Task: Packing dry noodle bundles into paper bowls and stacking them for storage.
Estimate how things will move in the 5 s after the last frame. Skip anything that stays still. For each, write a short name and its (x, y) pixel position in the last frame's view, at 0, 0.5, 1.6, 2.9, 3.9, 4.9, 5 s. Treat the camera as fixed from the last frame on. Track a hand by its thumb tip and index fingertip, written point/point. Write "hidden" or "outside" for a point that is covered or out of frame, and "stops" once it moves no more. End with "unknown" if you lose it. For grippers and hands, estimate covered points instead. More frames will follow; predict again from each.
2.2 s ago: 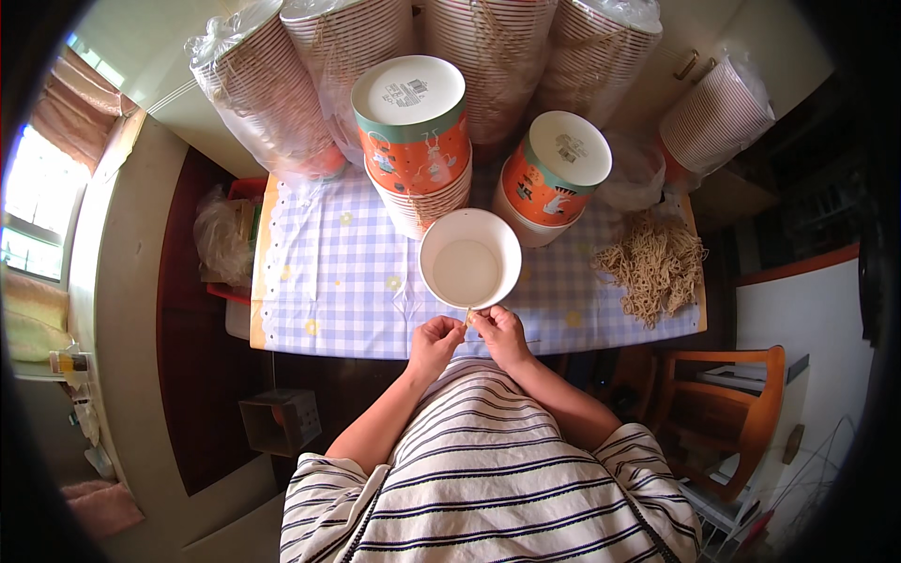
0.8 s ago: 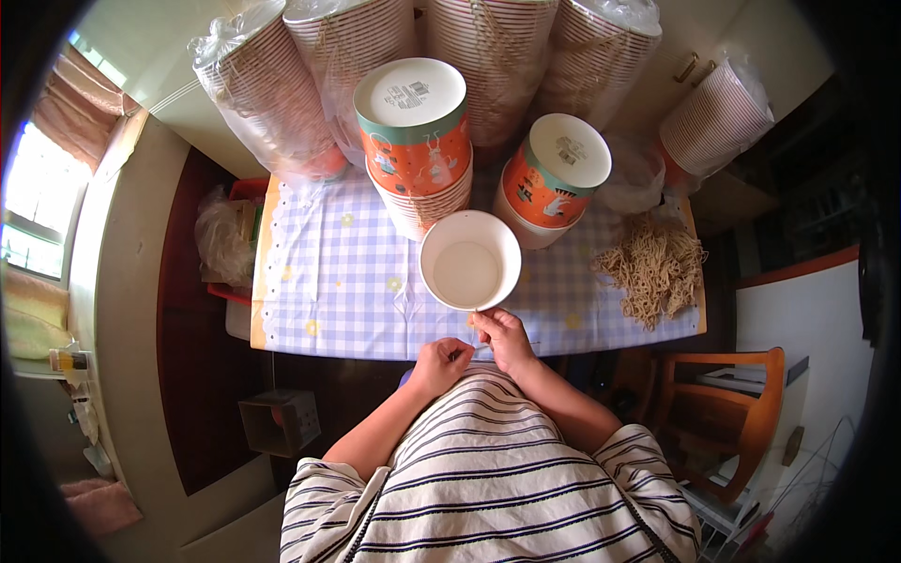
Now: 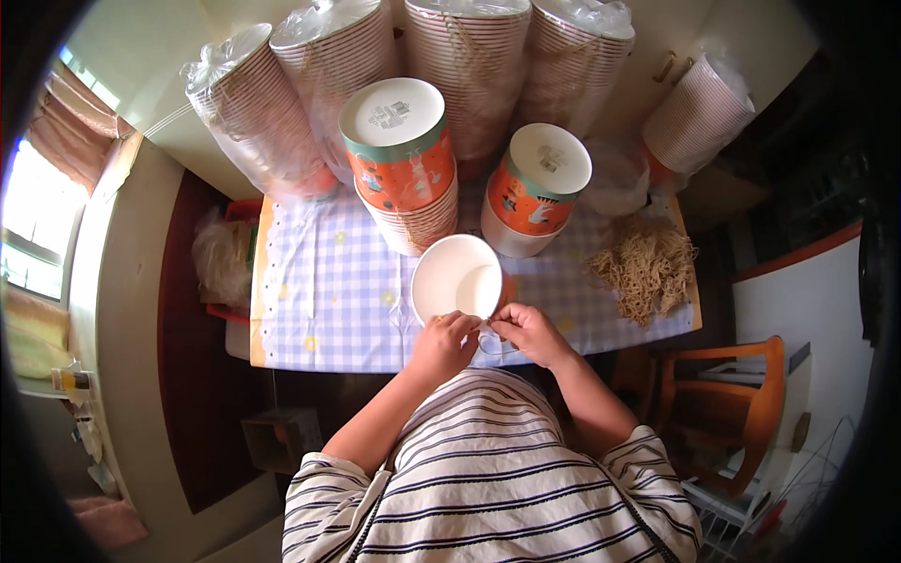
orange paper bucket with white interior: (462, 283) (484, 328) (482, 329) (482, 325) (450, 292) (458, 295) (458, 295)
piece of tan twine: (487, 338) (472, 332) (471, 334) (473, 333) (493, 344) (518, 330) (512, 331)
left hand: (474, 337)/(478, 319) (461, 349)/(454, 319) (459, 342)/(459, 331) (460, 341)/(446, 308) (463, 342)/(474, 328) (484, 380)/(490, 382) (477, 375)/(483, 378)
right hand: (493, 323)/(491, 323) (486, 334)/(490, 330) (486, 341)/(490, 336) (488, 336)/(492, 333) (504, 350)/(498, 355) (534, 308)/(524, 316) (523, 318)/(517, 316)

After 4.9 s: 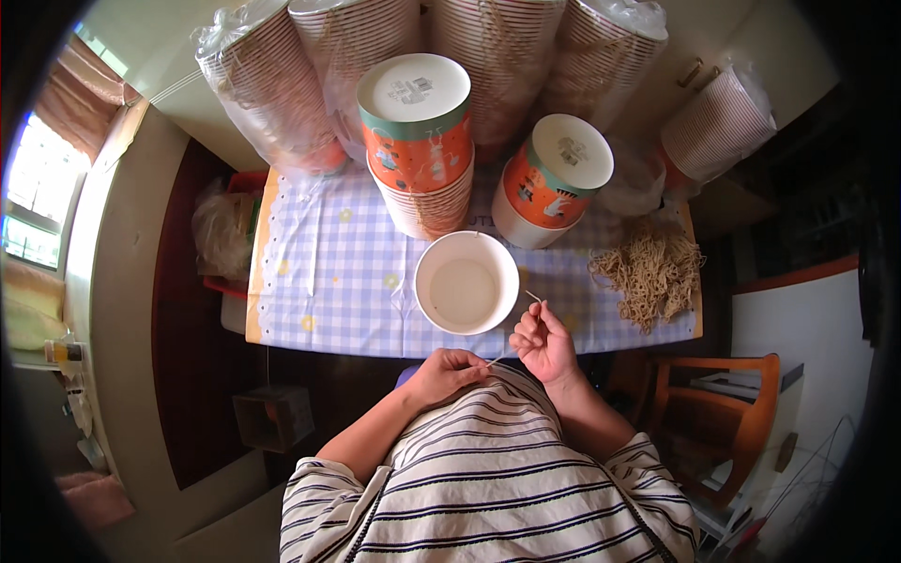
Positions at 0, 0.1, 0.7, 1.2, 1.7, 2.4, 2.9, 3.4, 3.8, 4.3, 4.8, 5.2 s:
orange paper bucket with white interior: (466, 283) (466, 283) (466, 283) (466, 283) (466, 283) (466, 283) (470, 292) (464, 305) (475, 312) (481, 312) stops
piece of tan twine: (524, 324) (517, 324) (481, 357) (492, 353) (496, 353) (489, 344) (511, 321) (510, 316) (547, 292) (504, 312) stops
left hand: (485, 373)/(491, 374) (479, 366)/(485, 370) (478, 364)/(483, 367) (476, 357)/(485, 367) (485, 370)/(487, 374) (477, 360)/(479, 350) (441, 346)/(449, 337) (430, 357)/(439, 346) (440, 366)/(449, 354) (448, 369)/(456, 357) stops
right hand: (542, 303)/(532, 310) (530, 312)/(523, 309) (486, 375)/(474, 352) (496, 359)/(496, 354) (499, 372)/(496, 366) (498, 349)/(499, 344) (507, 349)/(508, 345) (507, 359)/(506, 355) (561, 310)/(564, 306) (472, 346)/(470, 347) stops

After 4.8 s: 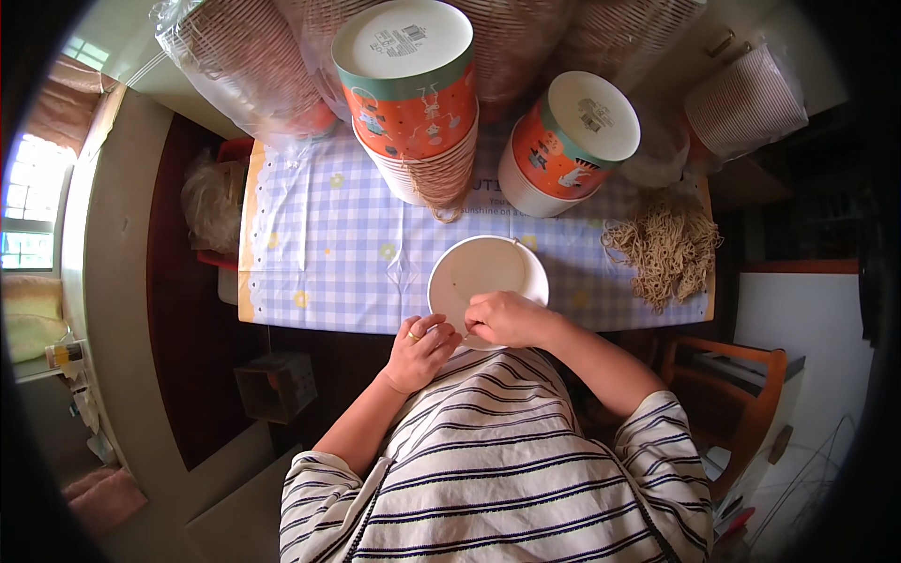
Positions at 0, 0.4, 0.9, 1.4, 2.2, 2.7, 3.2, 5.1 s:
orange paper bucket with white interior: (487, 291) (487, 292) (487, 293) (490, 272) (497, 261) (499, 263) (496, 270) (490, 270)
piece of tan twine: (512, 290) (512, 290) (511, 290) (502, 283) (483, 309) (481, 314) (481, 314) (494, 275)
left hand: (450, 347)/(458, 337) (449, 347)/(458, 337) (449, 348)/(458, 337) (452, 329)/(460, 319) (473, 319)/(465, 309) (452, 327)/(454, 330) (456, 317)/(461, 321) (462, 312)/(464, 315)
right hand: (475, 326)/(474, 328) (474, 328)/(473, 330) (472, 329)/(471, 331) (478, 328)/(472, 324) (488, 320)/(473, 308) (499, 323)/(483, 303) (502, 320)/(487, 305) (494, 322)/(492, 315)

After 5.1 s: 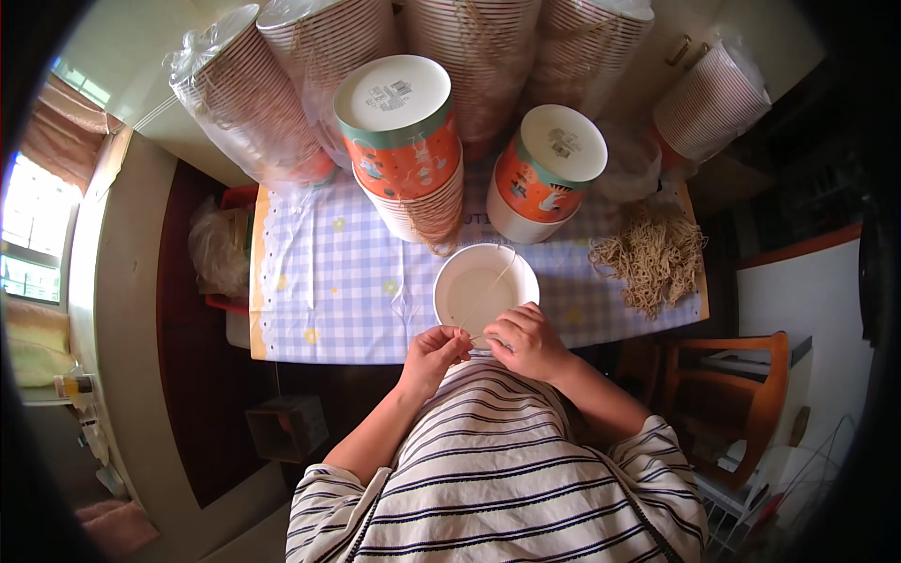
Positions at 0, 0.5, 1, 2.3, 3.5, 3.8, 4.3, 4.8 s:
orange paper bucket with white interior: (486, 294) (485, 292) (485, 292) (480, 284) (480, 285) (472, 285) stops
piece of tan twine: (490, 298) (485, 296) (483, 297) (484, 295) (481, 295) (472, 293) stops
left hand: (463, 335)/(465, 338) (467, 346)/(466, 345) (464, 355)/(462, 353) (467, 351)/(464, 346) (459, 347)/(461, 349) stops
right hand: (493, 341)/(491, 334) (485, 347)/(488, 345) (492, 357)/(493, 353) (481, 342)/(469, 340) (479, 341)/(471, 339) (480, 341)/(479, 335) (477, 345)/(468, 343) (478, 342)/(473, 343)

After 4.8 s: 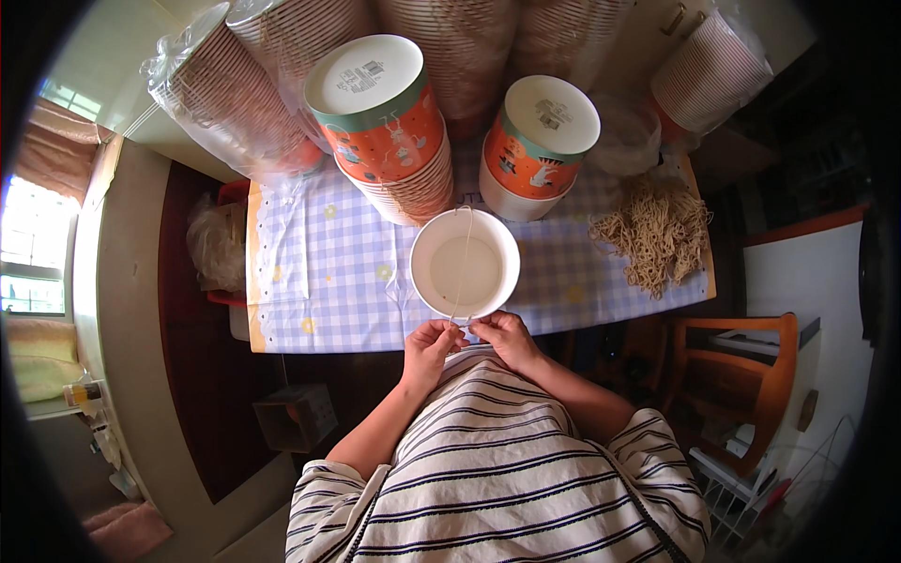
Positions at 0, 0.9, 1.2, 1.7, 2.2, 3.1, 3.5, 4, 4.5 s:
left hand: (452, 327)/(456, 328) (463, 330)/(462, 331) (461, 327)/(461, 331) (457, 326)/(462, 329) (462, 329)/(462, 327) (461, 332)/(460, 334) (455, 335)/(456, 333) (457, 332)/(465, 323) (465, 350)/(466, 343)
right hand: (475, 326)/(470, 327) (478, 326)/(475, 325) (481, 324)/(477, 322) (474, 327)/(468, 328) (472, 326)/(469, 331) (473, 325)/(472, 325) (477, 328)/(474, 329) (480, 329)/(476, 331) (482, 346)/(478, 334)

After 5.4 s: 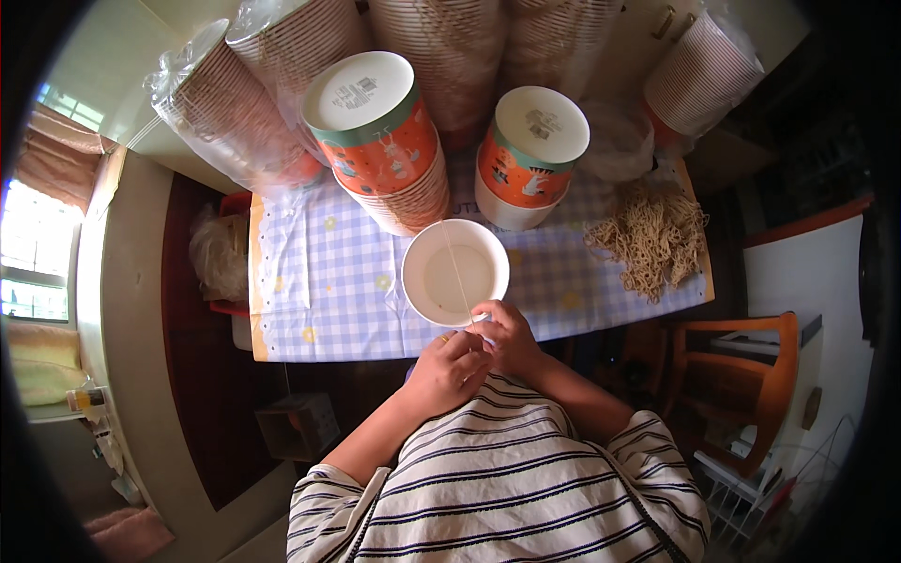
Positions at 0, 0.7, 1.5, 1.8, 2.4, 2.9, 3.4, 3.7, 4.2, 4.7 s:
orange paper bucket with white interior: (456, 273) (450, 277) (434, 286) (433, 289) (435, 300) (440, 311) (442, 304) (442, 312) stops
piece of tan twine: (459, 279) (525, 241) (484, 287) (481, 295) (471, 294) (465, 293) (465, 300) (467, 294) stops
left hand: (484, 365)/(490, 359) (455, 337)/(465, 326) (446, 342)/(452, 329) (449, 341)/(453, 326) (443, 339)/(447, 309) (445, 338)/(449, 322) (451, 343)/(455, 330) (450, 343)/(455, 332) (443, 344)/(443, 325) (448, 346)/(439, 325)
right hand: (475, 335)/(471, 326) (527, 261)/(513, 230) (485, 319)/(485, 300) (481, 329)/(483, 322) (475, 336)/(477, 329) (471, 339)/(473, 335) stops

